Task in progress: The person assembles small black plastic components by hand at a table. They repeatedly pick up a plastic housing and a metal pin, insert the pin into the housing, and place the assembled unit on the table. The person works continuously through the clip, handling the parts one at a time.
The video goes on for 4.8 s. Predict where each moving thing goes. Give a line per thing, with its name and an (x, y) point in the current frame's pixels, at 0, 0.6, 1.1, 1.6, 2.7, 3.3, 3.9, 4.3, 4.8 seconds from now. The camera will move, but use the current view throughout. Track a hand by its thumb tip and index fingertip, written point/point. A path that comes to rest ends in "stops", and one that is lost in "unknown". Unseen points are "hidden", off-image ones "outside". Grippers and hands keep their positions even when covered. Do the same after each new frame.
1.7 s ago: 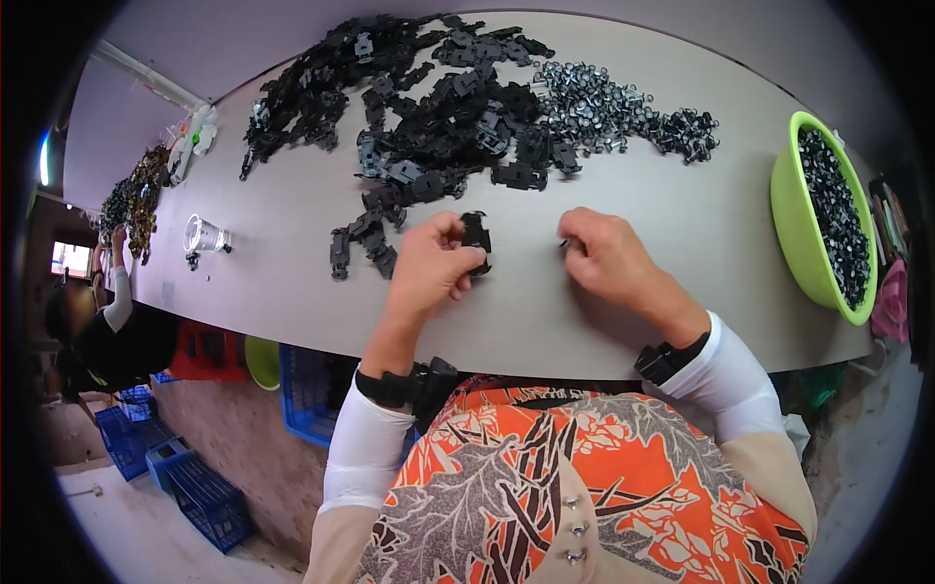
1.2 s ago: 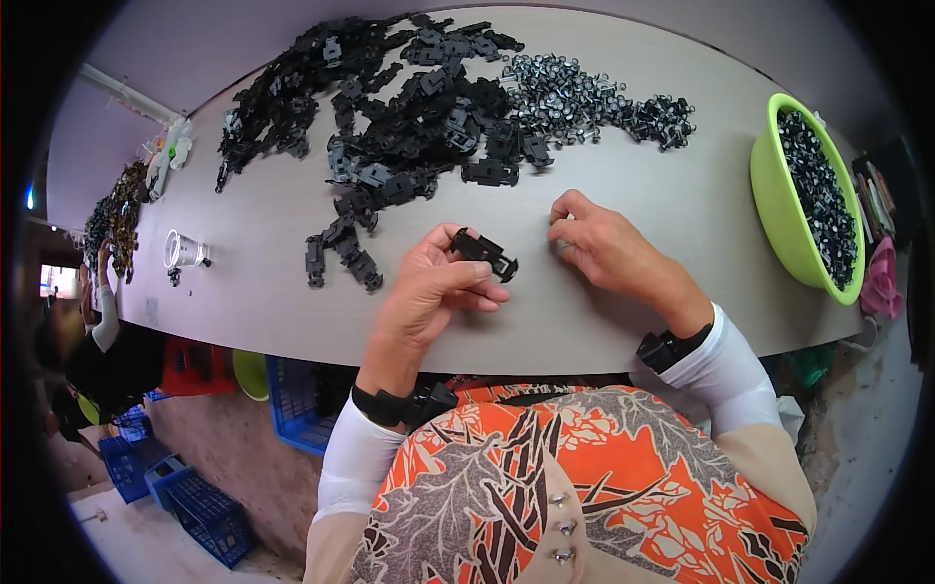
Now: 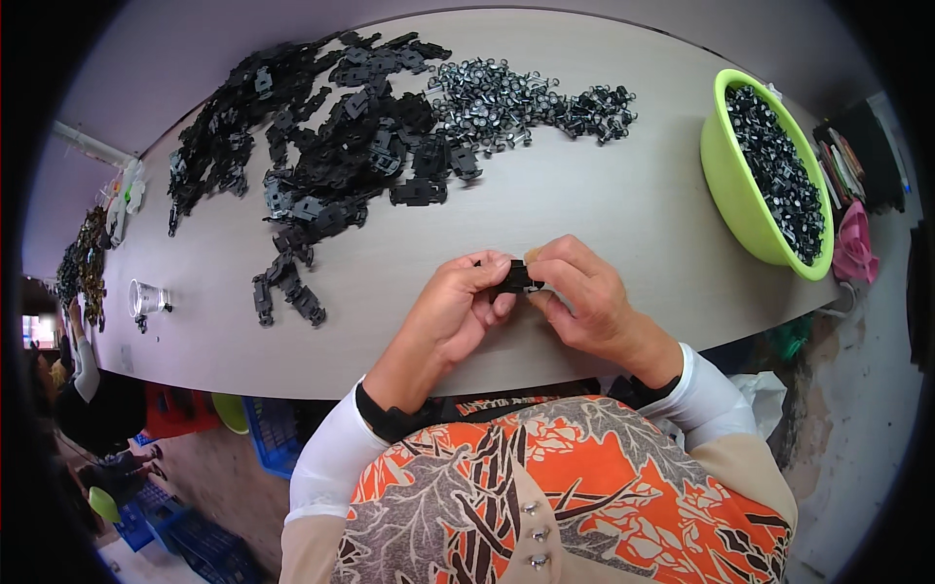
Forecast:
black plastic housing: (508, 276) (508, 276) (510, 279) (512, 269) (484, 307) (323, 393) hidden hidden hidden
small black gearbox with wheels: hidden (613, 135) (594, 238) (571, 236) (488, 304) hidden hidden hidden hidden
black plastic housing: (305, 304) (305, 304) (305, 304) (305, 304) (305, 304) (305, 304) (308, 304) (376, 278) (462, 258)
left hand: (503, 258)/(512, 267) (506, 260)/(512, 259) (505, 264)/(508, 263) (483, 242)/(514, 253) (480, 287)/(480, 301) (326, 388)/(313, 386) (300, 302)/(286, 308) (386, 290)/(371, 277) (466, 274)/(462, 237)
right hand: (536, 296)/(532, 275) (620, 141)/(614, 123) (602, 233)/(600, 226) (589, 245)/(584, 238) (504, 312)/(485, 291) (547, 247)/(539, 235) (607, 143)/(603, 116) (587, 144)/(585, 124) (561, 157)/(551, 142)

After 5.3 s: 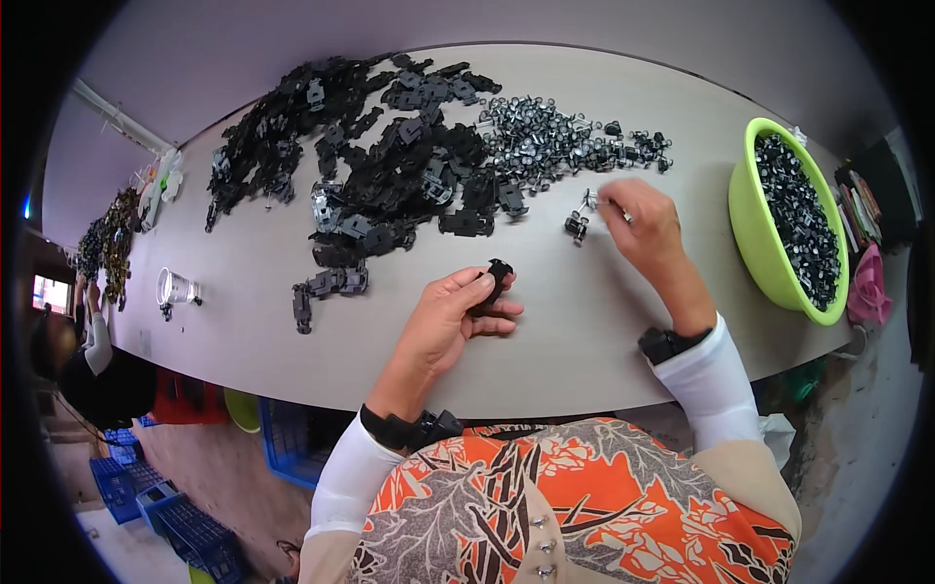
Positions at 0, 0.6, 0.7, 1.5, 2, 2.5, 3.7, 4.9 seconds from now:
black plastic housing: (491, 286) (491, 303) (493, 306) (536, 336) (540, 351) (537, 333) (523, 334) (426, 373)
metal axle pin with wheels: hidden (593, 285) (595, 286) (555, 333) (551, 335) (547, 338) hidden (457, 369)
small black gearbox with wheels: hidden (632, 234) (632, 234) (632, 234) (632, 234) (624, 235) (534, 330) hidden
left hand: (490, 279)/(505, 273) (488, 293)/(483, 287) (486, 295)/(485, 286) (534, 324)/(539, 328) (538, 334)/(538, 344) (531, 320)/(534, 320) (504, 305)/(533, 319) (442, 369)/(415, 369)
right hand: (603, 206)/(605, 203) (589, 292)/(594, 274) (592, 290)/(597, 273) (558, 344)/(552, 317) (550, 367)/(546, 351) (631, 244)/(621, 236) (551, 338)/(543, 336) (536, 332)/(512, 312)

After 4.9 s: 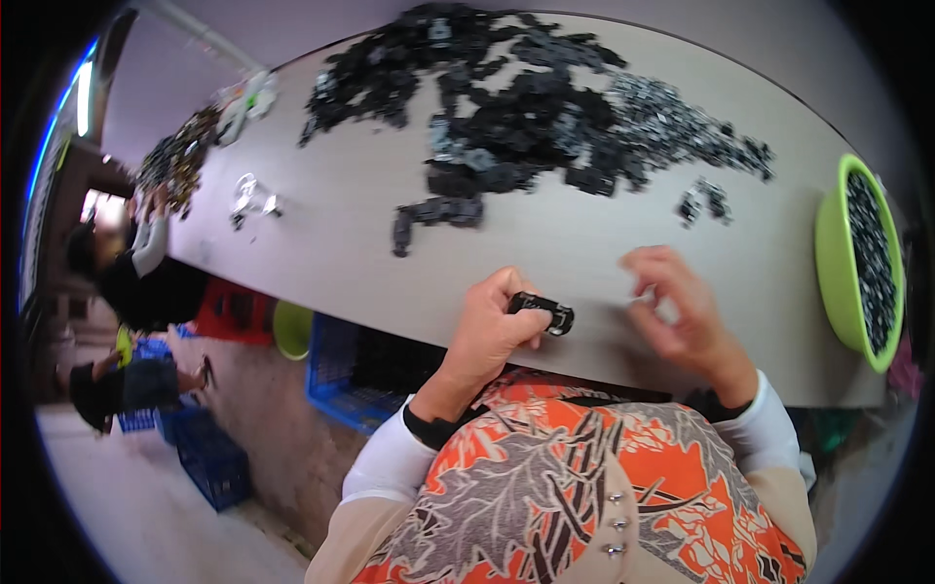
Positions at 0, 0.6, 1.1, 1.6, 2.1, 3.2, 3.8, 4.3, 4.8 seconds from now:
black plastic housing: (402, 231) (402, 231) (413, 224) (609, 268) (592, 260) (649, 298) (644, 302) (634, 286) (629, 296)
metal axle pin with wheels: hidden hidden hidden hidden (663, 265) (663, 303) (647, 304) (647, 292) hidden
small black gearbox with wheels: (688, 209) (688, 209) (688, 209) (688, 209) (688, 209) (688, 209) (688, 209) (674, 255) (637, 296)
left hand: (546, 317)/(519, 311) (328, 300)/(325, 313) (419, 234)/(404, 223) (597, 249)/(610, 254) (582, 254)/(576, 246) (644, 283)/(647, 290) (631, 287)/(634, 297) (604, 248)/(633, 277) (615, 271)/(627, 291)
right hand: (645, 300)/(632, 272) (696, 217)/(698, 205) (731, 193)/(729, 182) (680, 181)/(678, 180) (674, 267)/(669, 263) (661, 319)/(666, 279) (651, 316)/(662, 265) (681, 263)/(679, 246) (652, 307)/(648, 298)

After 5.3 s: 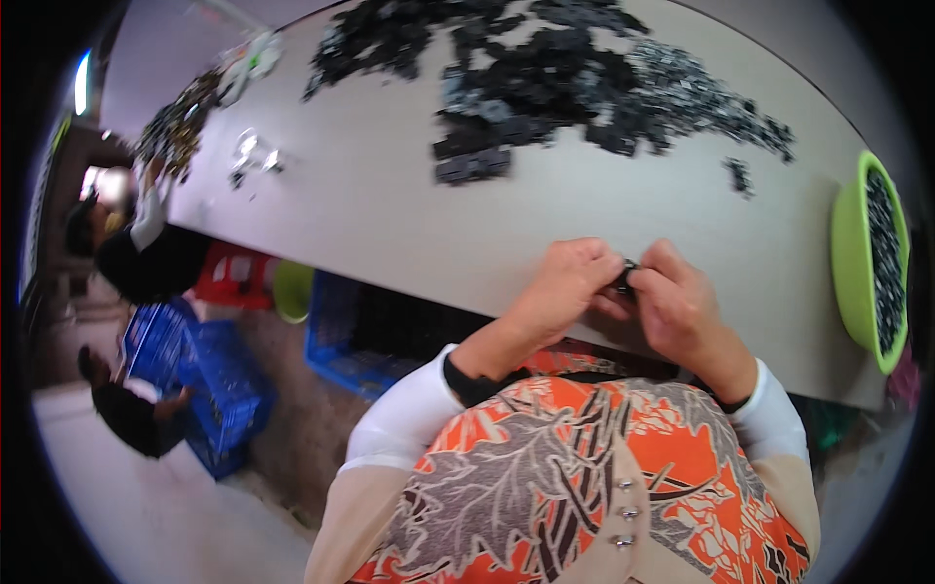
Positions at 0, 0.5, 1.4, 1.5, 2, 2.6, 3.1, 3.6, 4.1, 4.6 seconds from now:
black plastic housing: (624, 279) (576, 289) hidden hidden hidden hidden hidden hidden hidden hidden
black plastic housing: (612, 140) (612, 140) (612, 140) (612, 140) (618, 158) (615, 201) (614, 230) (631, 253) (627, 250) (638, 255)
black plastic housing: (662, 133) (662, 133) (662, 133) (662, 133) (655, 125) (652, 169) stops
metal axle pin with wheels: hidden hidden hidden hidden hidden hidden hidden (684, 189) (703, 211) (682, 238)
left hand: (619, 256)/(620, 274) (589, 301)/(558, 299) (318, 273)/(328, 274) (381, 213)/(391, 215) (608, 167)/(610, 145) (603, 213)/(616, 184) (601, 242)/(616, 221) (633, 257)/(637, 237) (628, 260)/(625, 238) (640, 252)/(636, 244)
right hand: (641, 287)/(640, 287) (603, 299)/(587, 290) (744, 175)/(748, 161) (729, 168)/(729, 153) (662, 179)/(652, 160) (695, 155)/(687, 143) (696, 178)/(686, 159) (701, 197)/(688, 177) (708, 226)/(706, 210) (690, 252)/(682, 231)

